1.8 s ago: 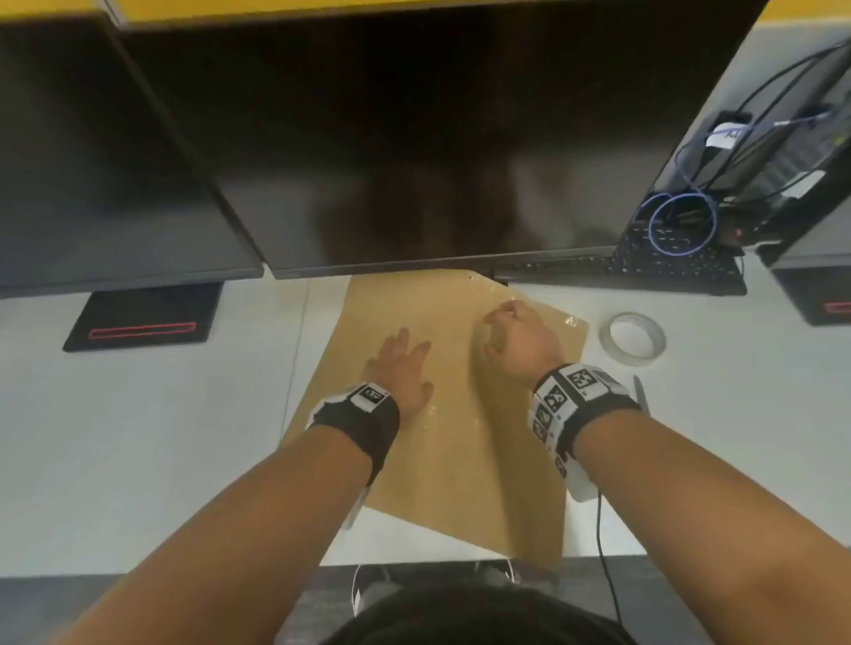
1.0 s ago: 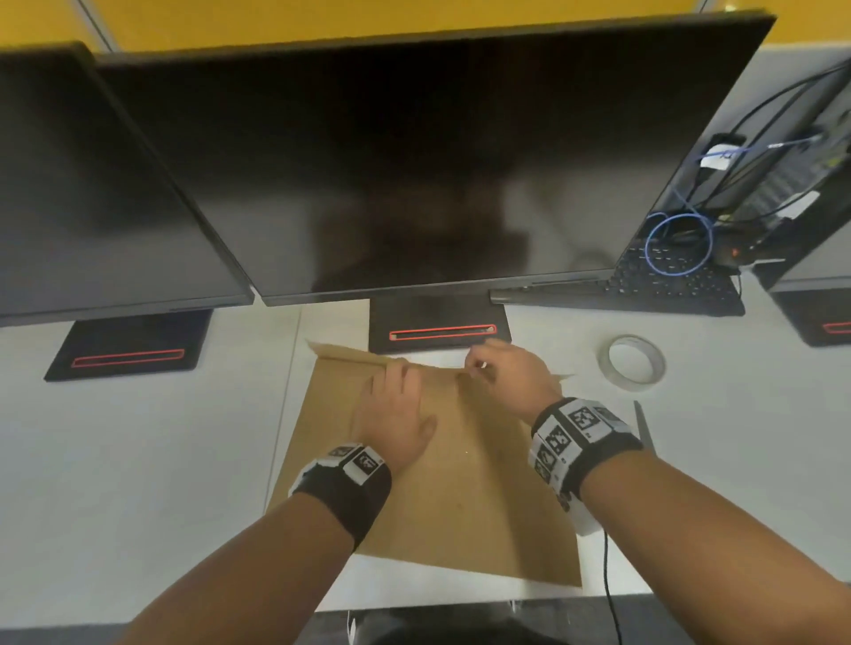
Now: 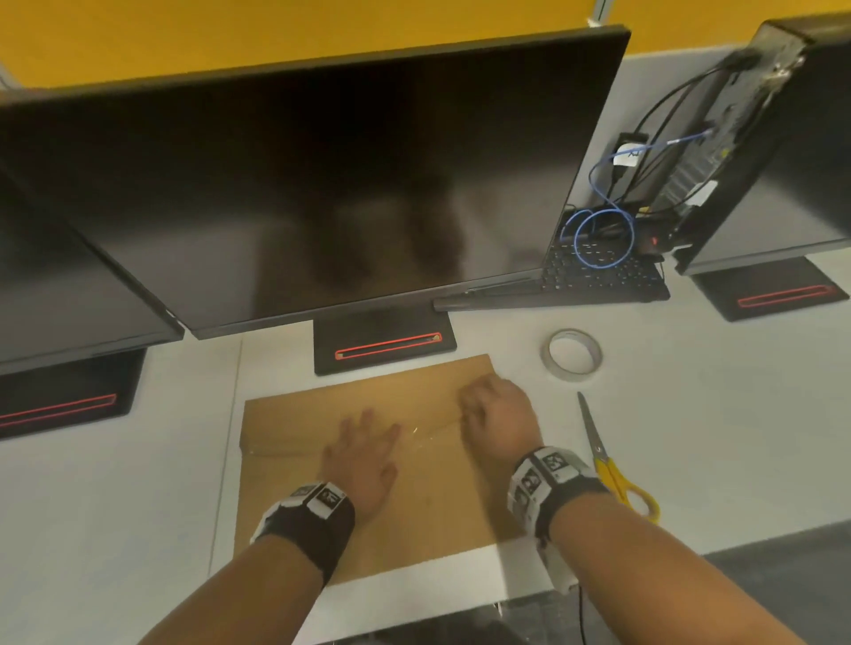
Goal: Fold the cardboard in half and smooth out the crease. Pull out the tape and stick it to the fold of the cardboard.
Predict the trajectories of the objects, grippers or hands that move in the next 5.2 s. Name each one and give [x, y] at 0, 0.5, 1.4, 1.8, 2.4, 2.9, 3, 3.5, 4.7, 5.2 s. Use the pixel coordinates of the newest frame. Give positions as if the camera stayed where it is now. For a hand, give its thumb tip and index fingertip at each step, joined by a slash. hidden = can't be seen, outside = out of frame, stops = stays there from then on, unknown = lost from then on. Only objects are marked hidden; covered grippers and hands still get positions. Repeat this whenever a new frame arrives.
roll of clear tape: [572, 354] [570, 352] [450, 359] [392, 382] [385, 388] [403, 394] [400, 397] [413, 403] [403, 434] hidden
left hand: [395, 459]/[399, 418] [405, 456]/[401, 415] [433, 405]/[423, 361] [399, 409]/[403, 396] [397, 381]/[383, 392] [425, 378]/[404, 402] [429, 382]/[404, 394] [431, 371]/[409, 398] [417, 413]/[398, 425] [409, 424]/[409, 428]
right hand: [475, 416]/[461, 403] [568, 378]/[545, 351] [455, 339]/[450, 344] [411, 368]/[408, 372] [411, 369]/[406, 372] [475, 366]/[470, 375] [482, 364]/[479, 374] [509, 372]/[499, 381] [505, 389]/[504, 395] [513, 394]/[506, 403]

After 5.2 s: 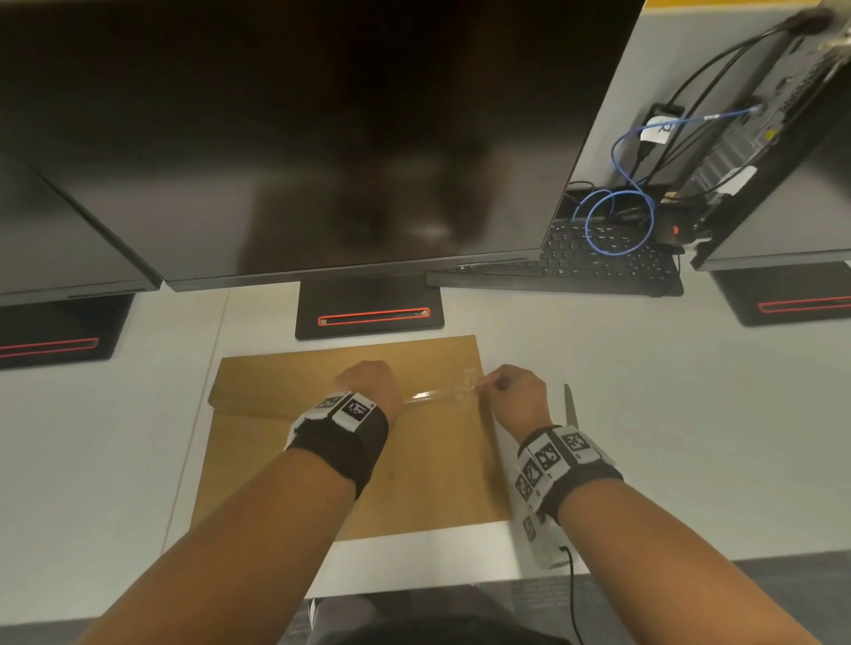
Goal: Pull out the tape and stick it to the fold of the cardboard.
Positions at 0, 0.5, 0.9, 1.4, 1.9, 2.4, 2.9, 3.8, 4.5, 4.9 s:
roll of clear tape: hidden hidden hidden hidden [359, 411] [338, 420] [327, 426] [305, 439] [303, 403] [302, 385]
left hand: [381, 398]/[382, 402] [390, 390]/[387, 395] [393, 386]/[394, 390] [398, 390]/[388, 395] [389, 387]/[363, 409] [350, 411]/[336, 420] [352, 407]/[345, 411] [320, 417]/[296, 428] [325, 413]/[310, 417] [299, 405]/[300, 415]
right hand: [495, 379]/[487, 387] [488, 378]/[487, 384] [491, 381]/[491, 380] [428, 393]/[421, 400] [402, 399]/[421, 402] [401, 396]/[420, 397] [387, 404]/[400, 407] [365, 410]/[393, 407] [346, 421]/[370, 419] [345, 420]/[372, 418]

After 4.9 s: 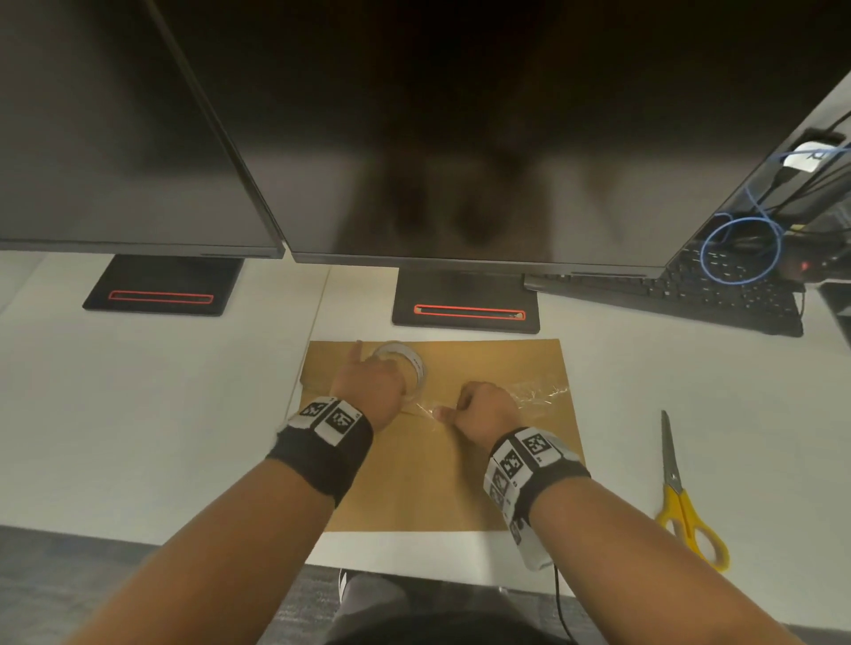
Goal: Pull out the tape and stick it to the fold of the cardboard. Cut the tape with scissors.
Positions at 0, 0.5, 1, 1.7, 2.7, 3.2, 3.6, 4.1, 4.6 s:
yellow-handled scissors: [677, 495] [677, 495] [677, 495] hidden [598, 418] [447, 373] [460, 381] [491, 386] [516, 405]
left hand: [397, 388]/[393, 397] [461, 436]/[477, 387] [471, 455]/[475, 399] [544, 424]/[542, 381] [570, 389]/[572, 390] [429, 349]/[433, 361] [445, 349]/[449, 368] [419, 411]/[431, 374] [417, 404]/[432, 384]
right hand: [435, 410]/[461, 412] [473, 404]/[473, 405] [557, 385]/[548, 389] [637, 404]/[657, 396] [558, 345]/[553, 347] [463, 404]/[444, 365] [475, 409]/[461, 367] [507, 404]/[494, 384] [537, 419]/[521, 403]

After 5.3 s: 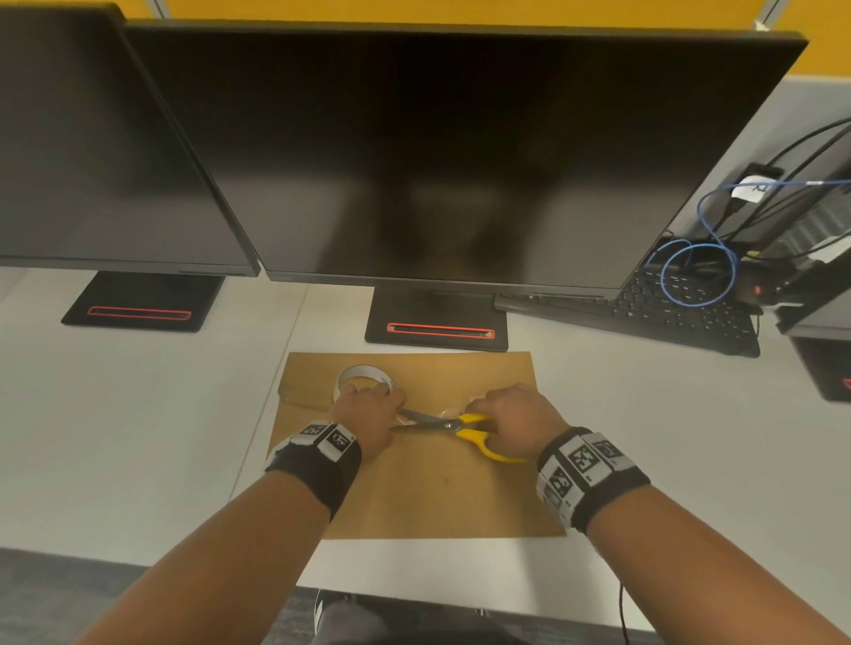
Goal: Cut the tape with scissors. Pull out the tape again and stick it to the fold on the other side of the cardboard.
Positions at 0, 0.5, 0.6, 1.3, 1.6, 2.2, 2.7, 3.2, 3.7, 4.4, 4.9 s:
roll of clear tape: [363, 388] [365, 388] [365, 387] [352, 390] [350, 383] [402, 371] [365, 389] [379, 389] [382, 388] [373, 396] [390, 400]
yellow-handled scissors: [460, 426] [453, 420] [453, 420] [474, 406] [469, 381] [465, 390] stops
left hand: [392, 429]/[401, 398] [395, 431]/[401, 397] [395, 430]/[401, 397] [390, 413]/[393, 388] [376, 389]/[384, 384] [387, 353]/[386, 356] [351, 361]/[353, 364] [358, 365]/[361, 365] [321, 365]/[323, 370] [291, 380]/[294, 375] [269, 397]/[284, 390]
right hand: [488, 432]/[466, 407] [479, 417]/[460, 412] [482, 416]/[465, 415] [488, 423]/[477, 389] [484, 398]/[487, 365] [385, 417]/[396, 388] [373, 416]/[382, 409] [377, 393]/[384, 402] [360, 389]/[397, 405] [359, 384]/[390, 401] [362, 398]/[384, 400]

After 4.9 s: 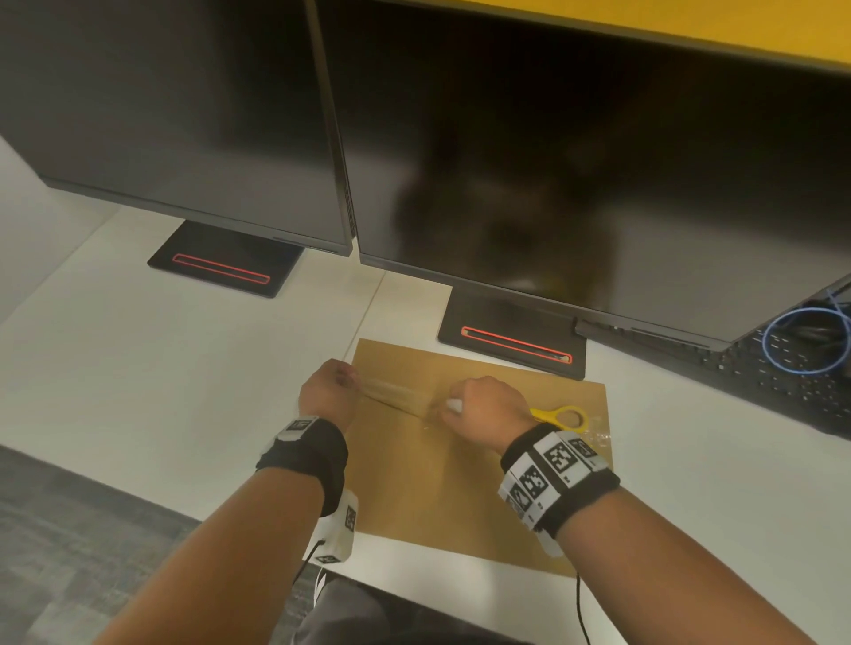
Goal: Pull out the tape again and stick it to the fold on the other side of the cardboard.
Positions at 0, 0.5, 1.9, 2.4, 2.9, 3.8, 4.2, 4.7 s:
roll of clear tape: [456, 407] [452, 413] [461, 416] [486, 437] [494, 438] [508, 443] [515, 446] [519, 449]
left hand: [338, 379]/[352, 375] [343, 379]/[347, 378] [375, 387]/[364, 379] [385, 390]/[363, 376] [404, 399]/[390, 376] [429, 401]/[401, 387] [447, 411]/[403, 388] [447, 411]/[409, 389]
right hand: [437, 402]/[455, 407] [435, 391]/[454, 400] [441, 396]/[450, 404] [482, 401]/[479, 400] [474, 399]/[481, 409] [486, 422]/[502, 420] [494, 419]/[509, 434] [506, 429]/[521, 429]

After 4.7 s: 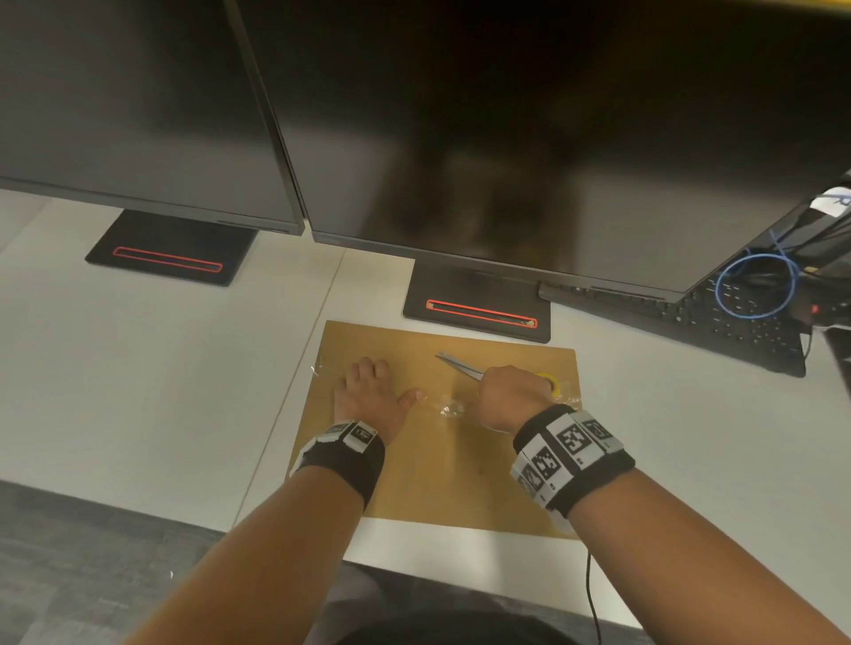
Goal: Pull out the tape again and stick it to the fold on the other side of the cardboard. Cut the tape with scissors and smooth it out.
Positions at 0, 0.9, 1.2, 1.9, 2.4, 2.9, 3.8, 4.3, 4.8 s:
roll of clear tape: [488, 415] [497, 419] [491, 418] [490, 402] [467, 387] [446, 382] [443, 379] [447, 382] [449, 360]
yellow-handled scissors: [479, 375] [479, 375] [479, 375] [494, 384] [505, 391] [532, 408] [502, 422] stops
left hand: [417, 385]/[377, 368] [441, 397]/[407, 380] [455, 404]/[408, 380] [479, 393]/[482, 360] [449, 370]/[452, 364] [432, 359]/[430, 364] [430, 354]/[418, 371] [436, 353]/[429, 356] [436, 343]/[427, 362]
right hand: [474, 397]/[490, 396] [476, 391]/[494, 406] [469, 393]/[490, 408] [480, 368]/[479, 388] [524, 401]/[515, 374] [550, 430]/[536, 400] [533, 436]/[501, 411] [520, 428]/[500, 410] [526, 432]/[497, 413]

